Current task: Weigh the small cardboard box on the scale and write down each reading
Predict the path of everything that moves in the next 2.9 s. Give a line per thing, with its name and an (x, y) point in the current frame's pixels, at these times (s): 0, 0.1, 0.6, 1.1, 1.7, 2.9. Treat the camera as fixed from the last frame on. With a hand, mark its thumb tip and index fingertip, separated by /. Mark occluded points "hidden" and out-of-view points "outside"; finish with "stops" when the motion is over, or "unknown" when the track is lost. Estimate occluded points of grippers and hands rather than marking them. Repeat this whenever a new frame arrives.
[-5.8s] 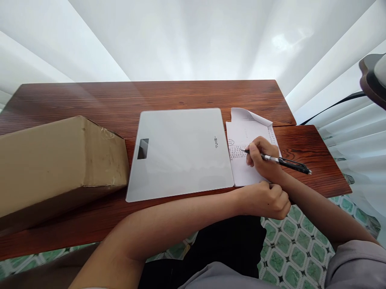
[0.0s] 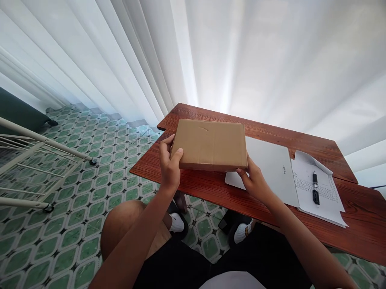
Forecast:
small brown cardboard box: (210, 144) (214, 144) (250, 142) (281, 150) (284, 155) (281, 159)
left hand: (181, 149)/(175, 138) (185, 148)/(179, 136) (222, 142)/(216, 129) (253, 145)/(248, 133) (258, 150)/(252, 138) (249, 149)/(246, 140)
right hand: (237, 167)/(237, 147) (241, 167)/(243, 146) (277, 169)/(281, 147) (307, 176)/(305, 158) (310, 179)/(308, 161) (308, 180)/(303, 164)

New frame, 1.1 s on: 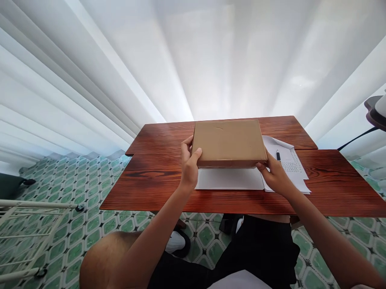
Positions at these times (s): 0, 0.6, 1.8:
small brown cardboard box: (229, 144) (237, 147) (235, 151)
left hand: (200, 148)/(194, 138) (208, 150)/(203, 140) (202, 152)/(201, 144)

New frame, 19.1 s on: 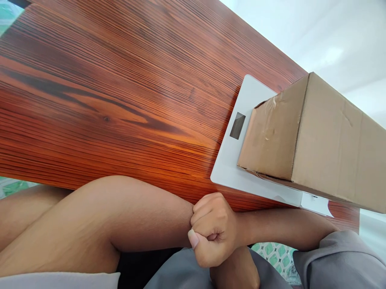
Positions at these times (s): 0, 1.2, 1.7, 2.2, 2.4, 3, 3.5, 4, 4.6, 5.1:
small brown cardboard box: (329, 144) (329, 144) (329, 144) (329, 144) (329, 144) (329, 144) (319, 154) (320, 155) (303, 122) (167, 84)
right hand: (182, 240)/(209, 236) (186, 234)/(212, 238) (191, 255)/(215, 255) (340, 263)/outside outside (372, 208)/(374, 181) (361, 202)/(338, 170) (374, 206)/(338, 173) outside/(353, 142) (315, 134)/(255, 105)

